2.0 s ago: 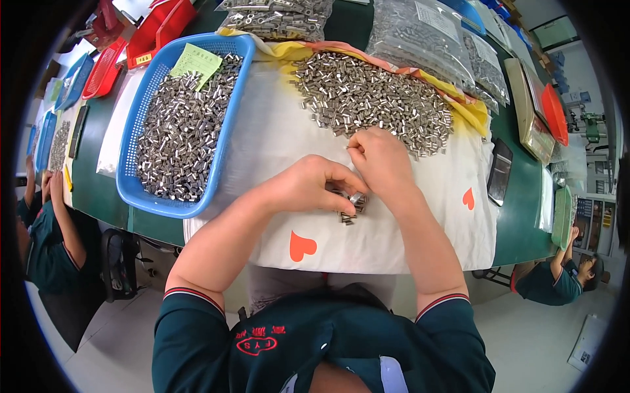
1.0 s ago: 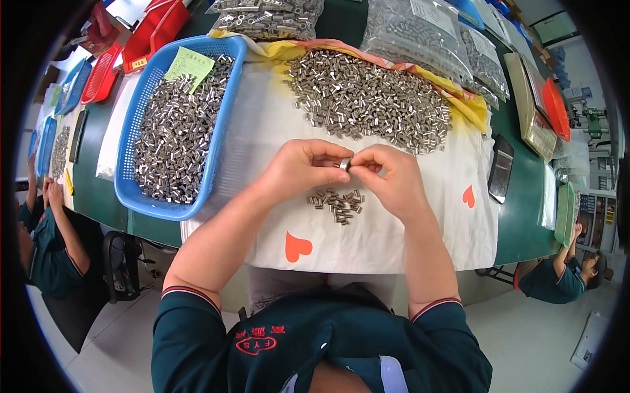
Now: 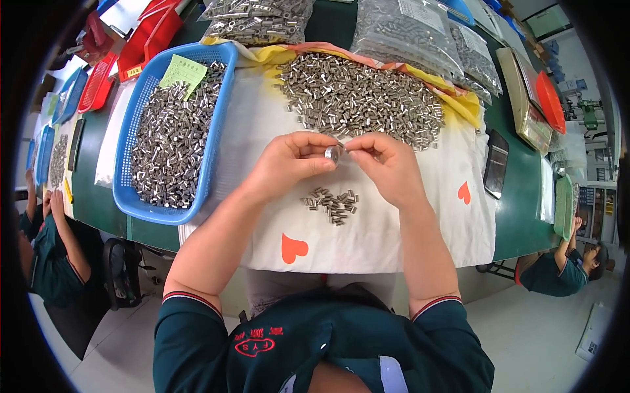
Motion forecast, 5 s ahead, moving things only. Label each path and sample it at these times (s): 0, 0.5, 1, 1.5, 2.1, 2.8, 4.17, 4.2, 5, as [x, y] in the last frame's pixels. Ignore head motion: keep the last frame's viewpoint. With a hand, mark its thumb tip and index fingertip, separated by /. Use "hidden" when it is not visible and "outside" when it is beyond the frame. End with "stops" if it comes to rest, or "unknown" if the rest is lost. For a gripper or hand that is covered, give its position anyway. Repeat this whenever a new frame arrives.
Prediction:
round steel ring gauge: [333, 154] [332, 156] [333, 157] [346, 199] [333, 156] [348, 194] [347, 197] [347, 197] [333, 156]
small metal sleeve: [343, 146] [336, 159] [336, 159] hidden hidden hidden hidden hidden hidden
small metal sleeve: hidden hidden hidden [342, 145] [339, 159] hidden hidden hidden hidden
small metal sleeve: hidden hidden hidden hidden hidden hidden [333, 137] [333, 137] [340, 160]
left hand: [331, 163]/[335, 144] [330, 167]/[332, 147] [331, 169]/[334, 148] [338, 212]/[346, 189] [331, 166]/[334, 147] [343, 203]/[349, 183] [340, 205]/[349, 182] [339, 209]/[349, 185] [329, 167]/[335, 146]
right hand: [355, 152]/[352, 147] [345, 165]/[345, 163] [346, 165]/[345, 160] [349, 154]/[352, 150] [346, 164]/[344, 156] [351, 151]/[353, 147] [345, 147]/[348, 141] [339, 143]/[343, 138] [348, 165]/[346, 158]

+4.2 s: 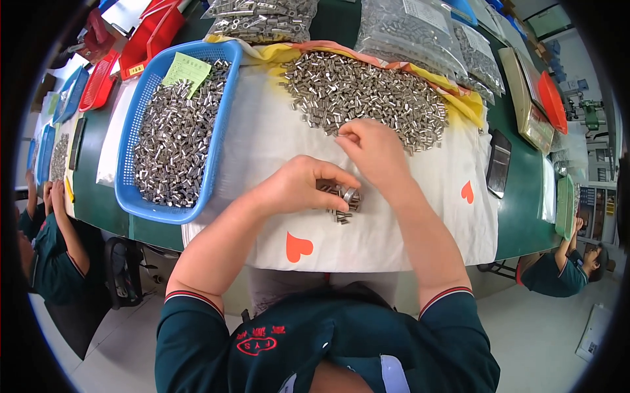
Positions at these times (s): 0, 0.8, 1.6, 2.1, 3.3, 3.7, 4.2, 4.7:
round steel ring gauge: [351, 196] [337, 155] [349, 184] [341, 152] [331, 180] [332, 185] [337, 179] [336, 162]
small metal sleeve: [338, 136] [345, 158] hidden hidden hidden hidden hidden hidden
small metal sleeve: hidden hidden [341, 136] [346, 151] hidden hidden hidden hidden
left hand: [343, 207]/[353, 184] [334, 165]/[340, 145] [346, 197]/[352, 175] [338, 163]/[342, 143] [330, 190]/[329, 167] [330, 198]/[332, 176] [332, 190]/[341, 169] [330, 172]/[341, 151]
right hand: [344, 142]/[347, 137] [353, 164]/[351, 157] [356, 150]/[351, 142] [359, 155]/[356, 151] [363, 149]/[362, 145] [355, 167]/[351, 167] [335, 137]/[332, 135] [339, 141]/[340, 139]

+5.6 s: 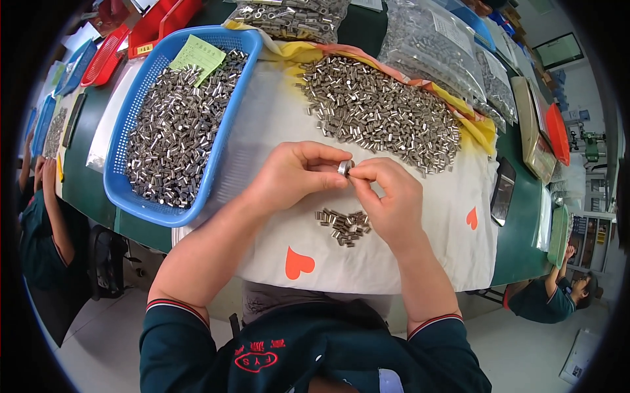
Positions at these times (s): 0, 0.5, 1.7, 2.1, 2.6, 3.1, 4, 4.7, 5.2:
round steel ring gauge: [345, 168] [348, 176] [354, 185] [350, 180] [351, 172] [353, 203] [349, 173] [350, 179] [349, 173]
left hand: [342, 182]/[349, 158] [345, 190]/[352, 167] [346, 202]/[358, 179] [345, 196]/[355, 175] [345, 185]/[355, 163] [348, 212]/[356, 191] [345, 186]/[348, 165] [346, 193]/[354, 173] [345, 184]/[350, 164]
right hand: [358, 179]/[359, 173] [361, 181]/[363, 173] [370, 170]/[367, 165] [373, 173]/[370, 165] [365, 181]/[364, 174] [371, 182]/[371, 171] [360, 181]/[362, 175] [368, 170]/[369, 165] [364, 181]/[364, 170]

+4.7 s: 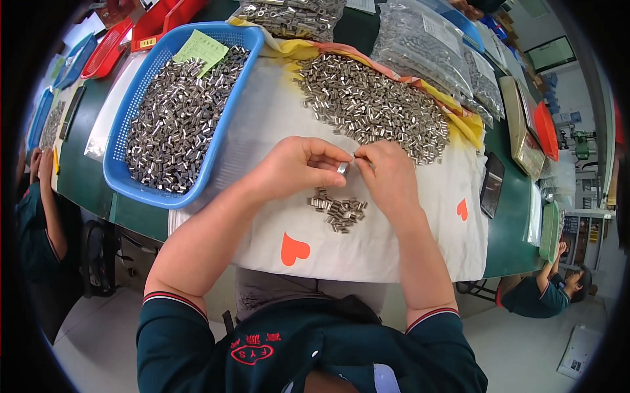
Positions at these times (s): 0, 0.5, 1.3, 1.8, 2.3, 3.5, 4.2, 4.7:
round steel ring gauge: [344, 168] [342, 162] [340, 161] [349, 178] [341, 159] [349, 176] [341, 163] [348, 184]
small metal sleeve: hidden hidden hidden [357, 145] [349, 162] hidden hidden hidden
left hand: [340, 181]/[347, 162] [338, 172]/[344, 154] [338, 173]/[342, 153] [348, 184]/[352, 167] [338, 168]/[342, 147] [343, 191]/[351, 168] [339, 174]/[342, 155] [346, 199]/[352, 175]
right hand: [360, 161]/[361, 156] [357, 170]/[357, 160] [351, 170]/[352, 163] [369, 152]/[369, 143] [358, 167]/[356, 160] [342, 138]/[342, 134] [354, 171]/[354, 164] [374, 148]/[375, 142]

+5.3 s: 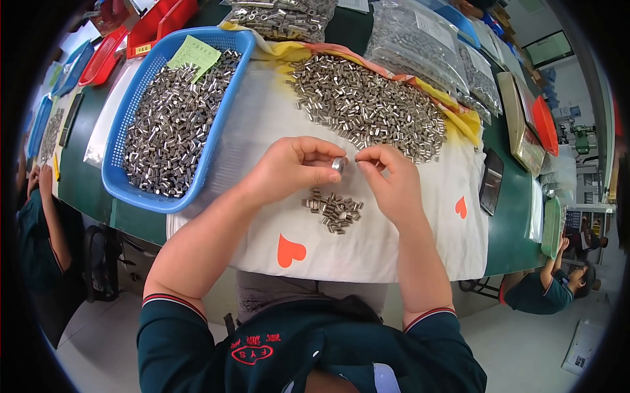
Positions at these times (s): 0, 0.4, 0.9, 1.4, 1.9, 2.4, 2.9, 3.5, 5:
round steel ring gauge: [339, 165] [338, 166] [344, 182] [339, 166] [337, 168] [346, 191] [338, 166] [323, 167] [331, 192]
small metal sleeve: [355, 160] [342, 170] hidden hidden hidden hidden hidden hidden hidden
small metal sleeve: hidden hidden hidden [351, 163] [340, 172] hidden hidden hidden hidden
small metal sleeve: hidden hidden hidden hidden hidden [359, 143] [349, 161] hidden hidden
left hand: [337, 176]/[342, 157] [337, 179]/[340, 159] [341, 194]/[346, 174] [337, 176]/[341, 155] [335, 178]/[339, 160] [344, 206]/[350, 183] [335, 175]/[342, 157] [320, 177]/[326, 157] [328, 205]/[337, 185]
right hand: [365, 164]/[365, 161] [350, 174]/[349, 168] [366, 163]/[367, 155] [357, 169]/[357, 164] [347, 179]/[348, 175] [361, 148]/[366, 143] [358, 165]/[355, 158] [339, 178]/[343, 173] [354, 157]/[351, 151]

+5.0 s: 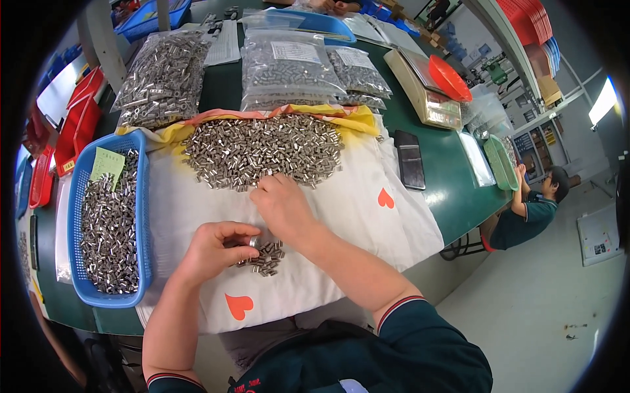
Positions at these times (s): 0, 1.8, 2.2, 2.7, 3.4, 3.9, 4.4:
round steel ring gauge: [253, 242] [249, 218] [257, 231] [247, 217] [246, 214] [260, 232] [250, 221]
small metal sleeve: hidden hidden hidden [267, 189] [248, 217] hidden hidden
left hand: [255, 254]/[257, 234] [250, 229]/[250, 208] [257, 242]/[259, 223] [246, 228]/[246, 205] [248, 226]/[245, 207] [261, 244]/[260, 222] [253, 233]/[253, 211]
right hand: [263, 202]/[259, 198] [261, 221]/[258, 214] [284, 186]/[283, 182] [274, 190]/[275, 189] [256, 219]/[256, 218] [266, 203]/[268, 196] [268, 194]/[272, 192]

